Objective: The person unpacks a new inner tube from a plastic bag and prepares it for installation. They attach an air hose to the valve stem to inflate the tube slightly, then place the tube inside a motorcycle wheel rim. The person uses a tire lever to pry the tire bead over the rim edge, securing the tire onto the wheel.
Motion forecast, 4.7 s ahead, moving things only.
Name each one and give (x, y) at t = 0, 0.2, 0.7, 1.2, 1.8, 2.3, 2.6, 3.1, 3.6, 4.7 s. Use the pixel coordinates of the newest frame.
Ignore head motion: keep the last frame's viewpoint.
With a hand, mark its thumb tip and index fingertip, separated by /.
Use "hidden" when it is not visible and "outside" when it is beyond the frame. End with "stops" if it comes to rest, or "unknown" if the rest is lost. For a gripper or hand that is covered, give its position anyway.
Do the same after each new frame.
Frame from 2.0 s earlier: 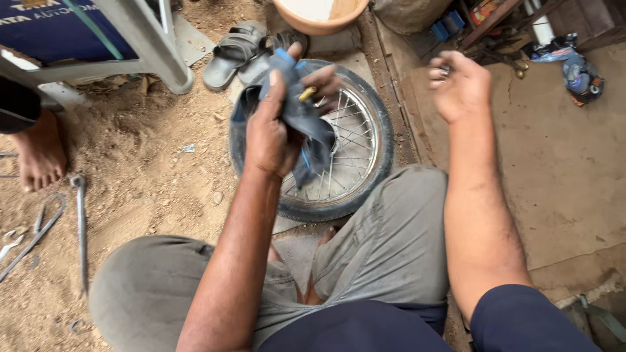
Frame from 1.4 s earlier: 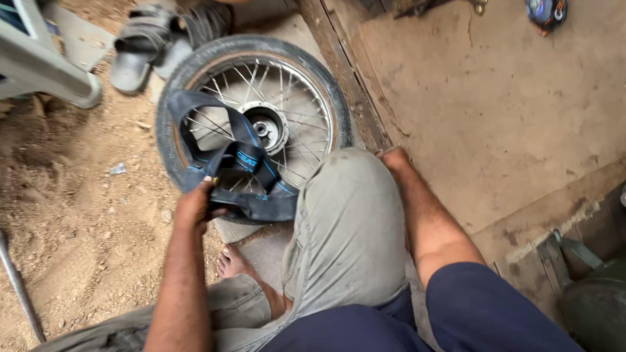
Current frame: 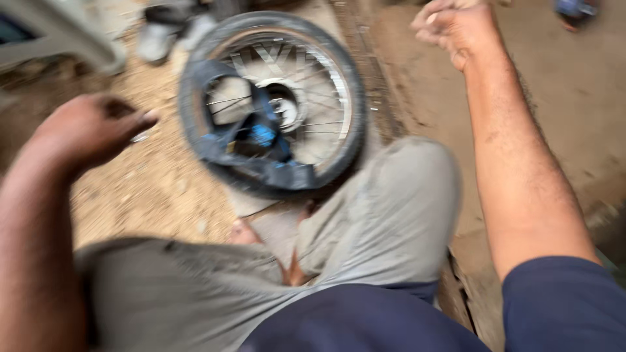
black rubber inner tube: (252, 140) (252, 140) (252, 140) (252, 140) (252, 140) (252, 140) (252, 140) (252, 140) (263, 130) (255, 150)
yellow air hose with inflator nozzle: hidden hidden hidden outside outside outside outside (272, 152) (347, 173) (391, 127)
left hand: (156, 118)/(130, 123) (141, 129)/(121, 133) (43, 307)/(52, 308) outside outside (101, 334)/(1, 328) (187, 221)/(153, 205) (280, 169)/(276, 180) (249, 158)/(226, 143) (223, 128)/(230, 143)
right hand: (431, 25)/(429, 13) (334, 61)/(328, 56) (260, 97)/(260, 97) (196, 138)/(200, 130) (194, 135)/(195, 131) (109, 324)/(68, 301) (186, 113)/(171, 117) (261, 75)/(296, 80) (313, 59)/(311, 77) (258, 88)/(266, 108)

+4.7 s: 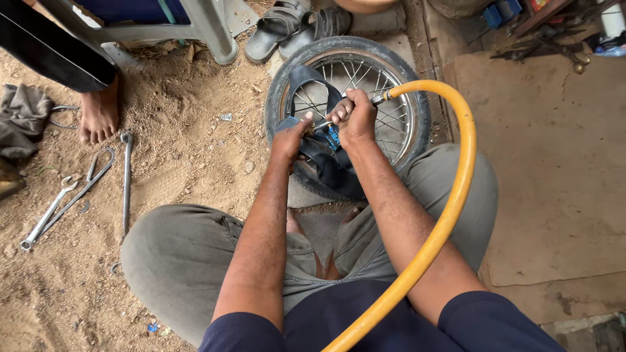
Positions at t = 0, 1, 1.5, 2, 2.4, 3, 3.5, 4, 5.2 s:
black rubber inner tube: (321, 147) (313, 143) (349, 44) (314, 146) (241, 94) (244, 112) stops
yellow air hose with inflator nozzle: (467, 147) (506, 163) outside outside (557, 170) (427, 152) (413, 148) (410, 142) (410, 143)
left hand: (310, 116)/(309, 131) (312, 113)/(299, 133) (343, 45)/(325, 80) (396, 160)/(380, 150) (311, 174)/(294, 163) (286, 144)/(287, 161) (299, 152)/(294, 167) (294, 155)/(287, 171) (295, 151)/(292, 165)
right hand: (352, 89)/(354, 107) (363, 84)/(367, 104) (479, 11)/(459, 57) (576, 43)/(548, 81) (422, 79)/(416, 99) (337, 118)/(340, 129) (327, 120)/(329, 131) stops

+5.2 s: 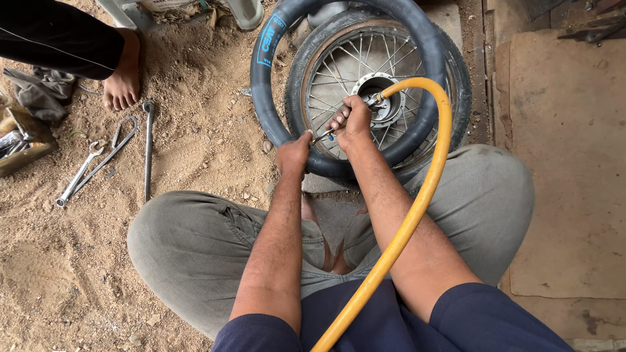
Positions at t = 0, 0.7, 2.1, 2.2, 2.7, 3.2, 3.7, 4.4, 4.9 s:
black rubber inner tube: (262, 83) (265, 82) (259, 76) (261, 75) (255, 96) (262, 44) outside (319, 28) (335, 23)
yellow air hose with inflator nozzle: (442, 147) (443, 146) (132, 242) (162, 215) outside stops
left hand: (310, 133)/(307, 147) (312, 133)/(306, 148) (149, 223)/(138, 224) (171, 238)/(164, 241) (203, 124)/(190, 128) (272, 80)/(262, 76) outside unknown
right hand: (347, 98)/(350, 112) (348, 99)/(351, 114) (406, 75)/(419, 60) (430, 73)/(447, 60) (424, 100)/(452, 84) (470, 67)/(500, 40) outside (339, 242)/(381, 169) (339, 221)/(383, 154)

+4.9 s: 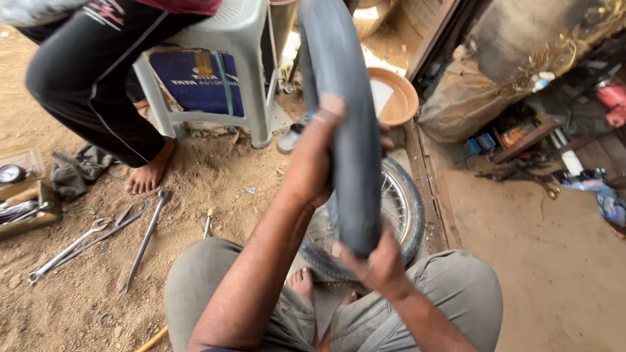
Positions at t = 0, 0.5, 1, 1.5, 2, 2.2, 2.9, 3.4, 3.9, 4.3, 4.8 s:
black rubber inner tube: (350, 122) (344, 140) (347, 159) (343, 154) (360, 167) (331, 149) (311, 142) (346, 164) (233, 201) (240, 92) (266, 137)
left hand: (342, 112)/(363, 115) (339, 100)/(363, 116) (355, 124)/(361, 124) (330, 81)/(357, 97) (372, 129)/(362, 108) (313, 88)/(338, 95) (279, 85)/(314, 94) (350, 122)/(357, 112) (161, 107)/(258, 57) (227, 109)/(231, 97) (269, 131)/(260, 104)
right hand: (335, 246)/(364, 205) (330, 262)/(347, 215) (329, 244)/(350, 199) (335, 271)/(341, 222) (400, 170)/(367, 159) (357, 251)/(335, 227) (325, 272)/(313, 227) (354, 241)/(326, 222) (409, 169)/(400, 173) (472, 161)/(492, 146) (481, 163)/(484, 149)

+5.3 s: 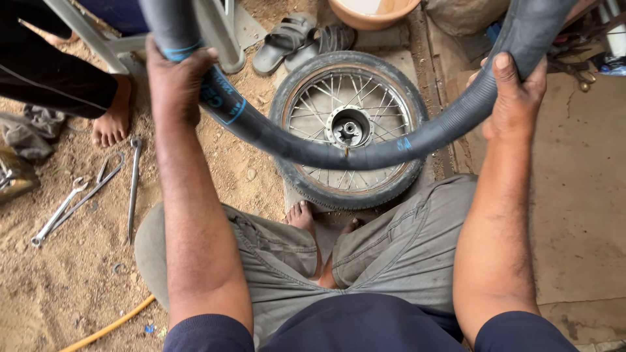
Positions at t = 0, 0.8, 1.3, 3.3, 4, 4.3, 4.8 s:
black rubber inner tube: (284, 142) (264, 108) (292, 154) stops
small metal valve tool: hidden hidden hidden hidden (262, 104) (329, 70) (364, 140)
left hand: (215, 56)/(180, 35) (267, 135)/(260, 108) (252, 99)/(239, 90) unknown
right hand: (497, 61)/(514, 42) (406, 139)/(415, 142) (375, 98)/(376, 95) (319, 132)/(320, 126) (264, 91)/(260, 94) (337, 64)/(330, 60) (367, 127)/(362, 126)

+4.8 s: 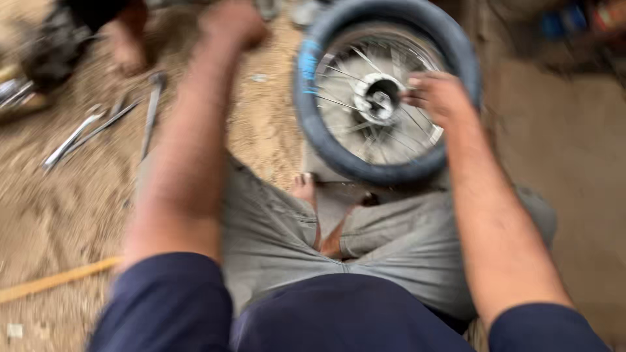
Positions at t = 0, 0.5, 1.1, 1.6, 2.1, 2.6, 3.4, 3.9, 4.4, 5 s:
black rubber inner tube: (307, 90) (332, 61) (338, 56) (345, 61) (341, 60) (340, 61) (338, 61) (338, 63) (339, 63) (337, 70)
small metal valve tool: (407, 93) (387, 142) (383, 141) (376, 140) (375, 144) (374, 143) (372, 144) (371, 146) (372, 147) (370, 154)
left hand: (262, 40)/(252, 30) (383, 153)/(387, 156) (377, 151)/(374, 146) (381, 143)/(378, 142) (379, 146)/(375, 147) (378, 146)/(375, 147) (368, 152)/(368, 152) stops
right hand: (415, 79)/(410, 76) (386, 137)/(385, 136) (382, 135)/(385, 140) (375, 136)/(377, 142) (372, 139)/(376, 145) (373, 140)/(375, 144) (374, 139)/(374, 143) (370, 143)/(369, 145) (372, 143)/(370, 145) (372, 158)/(378, 160)

